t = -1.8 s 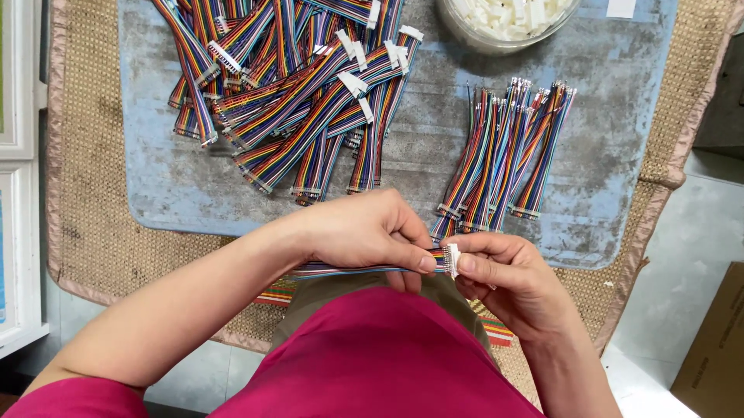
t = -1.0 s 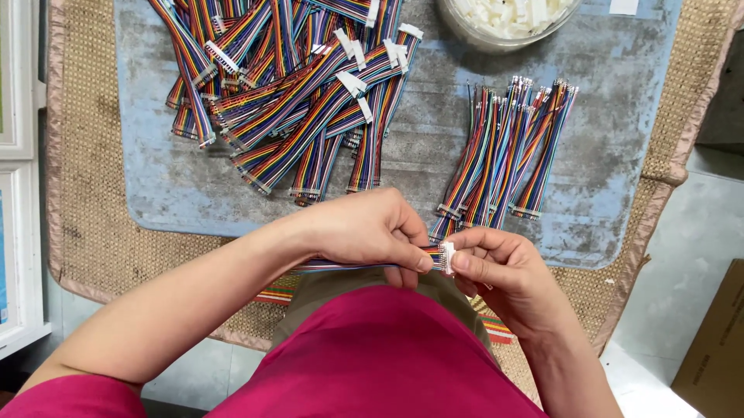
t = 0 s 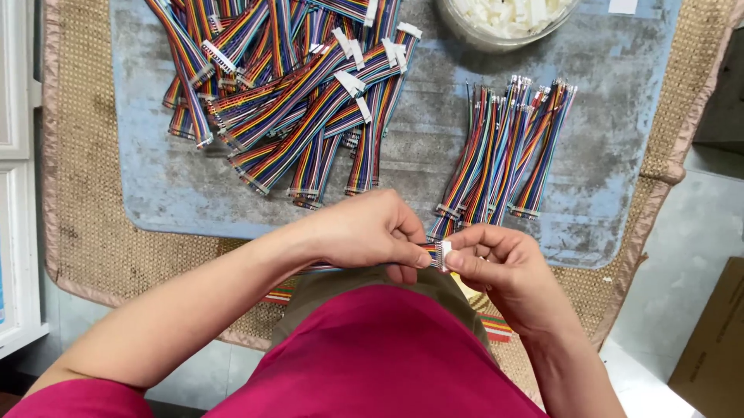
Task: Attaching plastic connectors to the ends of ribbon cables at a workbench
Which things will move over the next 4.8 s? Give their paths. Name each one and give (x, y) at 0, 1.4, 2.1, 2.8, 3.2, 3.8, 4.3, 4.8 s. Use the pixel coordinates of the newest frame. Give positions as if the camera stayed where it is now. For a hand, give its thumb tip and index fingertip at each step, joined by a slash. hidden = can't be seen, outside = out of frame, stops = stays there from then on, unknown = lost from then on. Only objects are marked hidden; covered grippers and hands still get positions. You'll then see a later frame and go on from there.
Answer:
rainbow ribbon cable: (370, 262) (374, 254) (378, 260) (379, 250) (376, 247) (268, 47) stops
rainbow ribbon cable: (543, 153) (543, 153) (543, 153) (543, 153) (543, 153) (544, 147) (557, 173) (671, 186)
white plastic connector: (446, 254) (448, 246) (448, 250) (447, 239) (444, 232) outside stops
left hand: (422, 263)/(424, 271) (427, 229)/(416, 243) (431, 233)/(421, 241) (430, 250)/(418, 262) (428, 242)/(413, 252) (429, 146)/(432, 101) (522, 229)/(519, 244) (514, 226)/(531, 210)
right hand: (445, 259)/(443, 246) (450, 251)/(447, 237) (452, 251)/(444, 240) (444, 243)/(448, 229) (448, 235)/(446, 228) (524, 202)/(537, 204) (513, 257)/(515, 251) (559, 295)/(548, 271)

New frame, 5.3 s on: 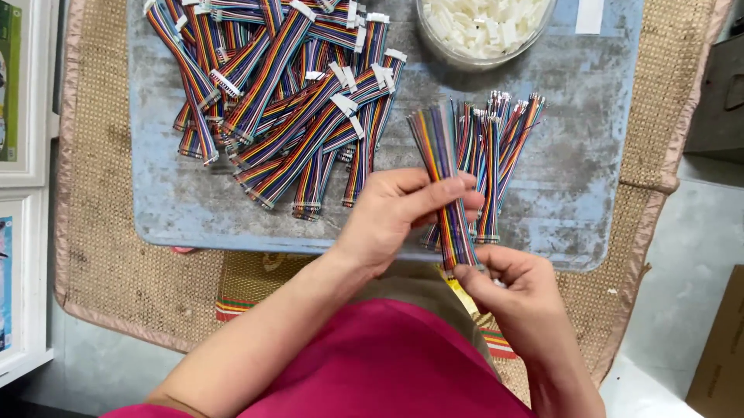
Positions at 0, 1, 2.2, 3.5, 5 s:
rainbow ribbon cable: (445, 192) (406, 275) (382, 237) (365, 259) (360, 255)
white plastic connector: hidden hidden (457, 247) (443, 248) (434, 258)
white plastic connector: hidden hidden (463, 253) (473, 276) (476, 265)
left hand: (460, 186)/(474, 183) (458, 250)/(455, 267) (435, 217)/(445, 217) (418, 263)/(428, 265) (418, 265)/(403, 272)
right hand: (457, 270)/(453, 279) (462, 217)/(453, 214) (460, 248)/(445, 192) (454, 256)/(441, 242) (441, 272)/(441, 258)

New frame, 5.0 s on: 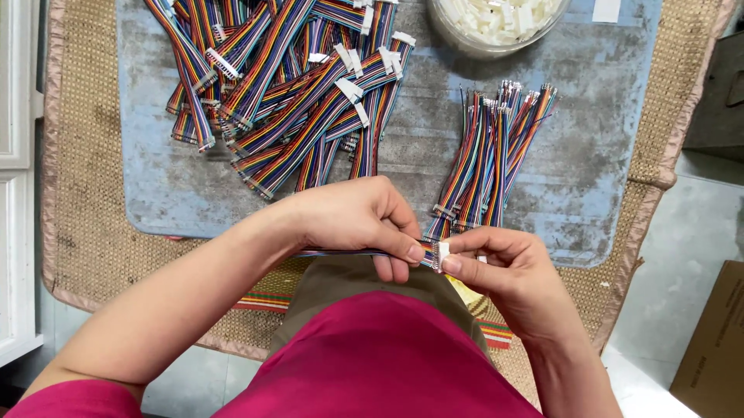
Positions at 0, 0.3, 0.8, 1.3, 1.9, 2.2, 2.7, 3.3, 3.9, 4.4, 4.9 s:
rainbow ribbon cable: (366, 251) (370, 253) (362, 252) (359, 250) (353, 235) (352, 235) (278, 105) stops
rainbow ribbon cable: hidden hidden hidden hidden (514, 157) (514, 157) (514, 161) (514, 174) (429, 198) (418, 258) (412, 261)
white plastic connector: (443, 255) (446, 251) (432, 254) (429, 244) (430, 228) (425, 233) (271, 27) stops
left hand: (423, 260)/(408, 267) (427, 259)/(404, 268) (420, 262)/(401, 271) (415, 247)/(390, 266) (412, 233)/(400, 249) (404, 232)/(395, 244) (337, 98)/(327, 58) (493, 241)/(509, 240) (431, 137)/(447, 143) (471, 236)/(473, 246) (462, 240)/(468, 246)
right hand: (445, 266)/(445, 252) (448, 264)/(449, 248) (435, 265)/(436, 254) (429, 254)/(432, 241) (426, 235)/(427, 225) (423, 238)/(421, 229) (488, 226)/(503, 234) (485, 256)/(475, 273) (436, 279)/(442, 300) (491, 205)/(504, 265) (487, 213)/(491, 268)

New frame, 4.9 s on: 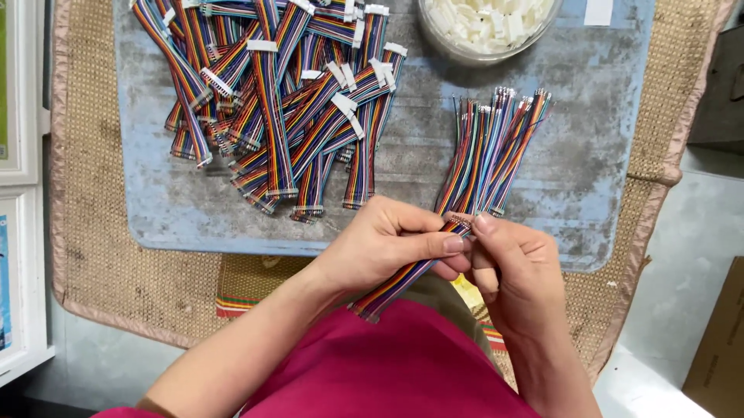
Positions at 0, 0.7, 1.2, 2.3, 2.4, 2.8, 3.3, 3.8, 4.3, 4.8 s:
rainbow ribbon cable: (409, 271) (404, 264) (389, 265) (374, 272) stops
white plastic connector: hidden hidden (460, 238) (452, 259) (455, 263) (454, 267) (454, 267) (456, 260) (456, 277) (454, 273)
left hand: (459, 248)/(466, 253) (455, 243)/(459, 243) (441, 260)/(453, 264) (431, 282)/(434, 290) (430, 280)/(427, 289) (430, 282)/(424, 291) (431, 280)/(417, 292) (437, 276)/(423, 288) (433, 284)/(428, 294) (432, 283)/(431, 291)
right hand: (483, 220)/(489, 274) (471, 214)/(450, 223) (463, 248)/(460, 212) (459, 268)/(442, 253) (460, 270)/(441, 263) (459, 275)/(440, 264) (459, 276)/(444, 259) (459, 269)/(455, 253) (462, 285)/(446, 271) (461, 279)/(448, 267)

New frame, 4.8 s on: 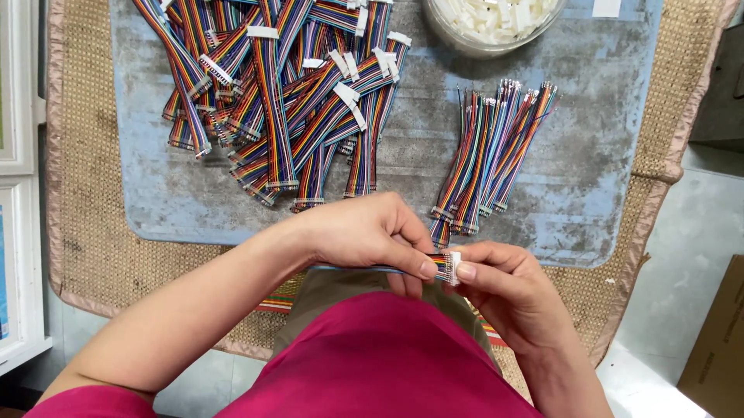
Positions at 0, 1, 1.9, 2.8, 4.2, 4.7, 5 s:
rainbow ribbon cable: (378, 266) (375, 260) (373, 261) (364, 251) (367, 262) (342, 239) (275, 106)
white plastic connector: (455, 267) (453, 268) (449, 260) (446, 256) (448, 250) (417, 212) (299, 34)
left hand: (433, 276)/(432, 285) (433, 275)/(428, 282) (424, 265)/(413, 285) (424, 261)/(396, 277) (412, 251)/(406, 256) (386, 209)/(395, 214) (268, 89)/(261, 50)
right hand: (461, 273)/(449, 261) (457, 278)/(451, 262) (448, 271)/(454, 256) (443, 267)/(447, 253) (450, 255)/(447, 243) (441, 243)/(433, 220) (533, 79)/(528, 58)

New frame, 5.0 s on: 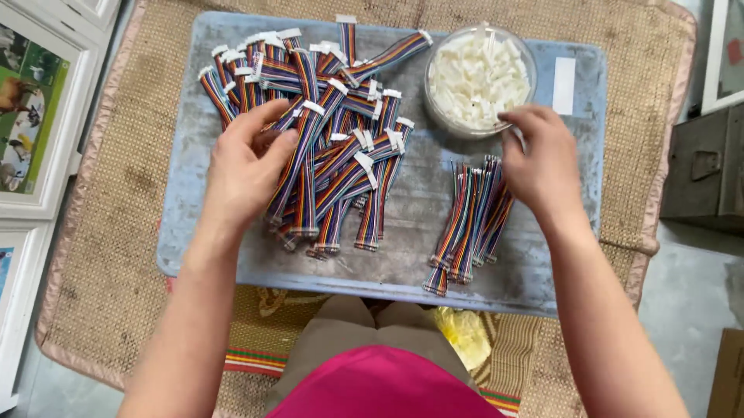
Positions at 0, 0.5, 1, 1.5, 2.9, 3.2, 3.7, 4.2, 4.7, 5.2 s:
rainbow ribbon cable: (453, 216) (453, 216) (453, 216) (453, 216) (453, 216) (453, 216) (483, 181) (504, 196) (502, 193) (469, 204)
handful of white plastic connectors: hidden (479, 61) (497, 51) (441, 160) (444, 213) (458, 207) (468, 218) (492, 269) (496, 292) (485, 300)
left hand: (292, 133)/(287, 104) (307, 152)/(304, 122) (320, 162)/(322, 140) (454, 190)/(443, 128) (436, 224)/(423, 230) (436, 227)/(426, 221) (435, 224)/(434, 230) (452, 250)/(444, 257) (465, 245)/(464, 268) (445, 206)/(468, 203)
right hand: (505, 131)/(500, 115) (477, 71)/(473, 48) (486, 42)/(491, 27) (453, 151)/(441, 139) (464, 235)/(461, 234) (456, 218)/(463, 197) (461, 222)/(467, 210) (490, 252)/(475, 243) (460, 282)/(452, 286) (448, 298)/(440, 302)

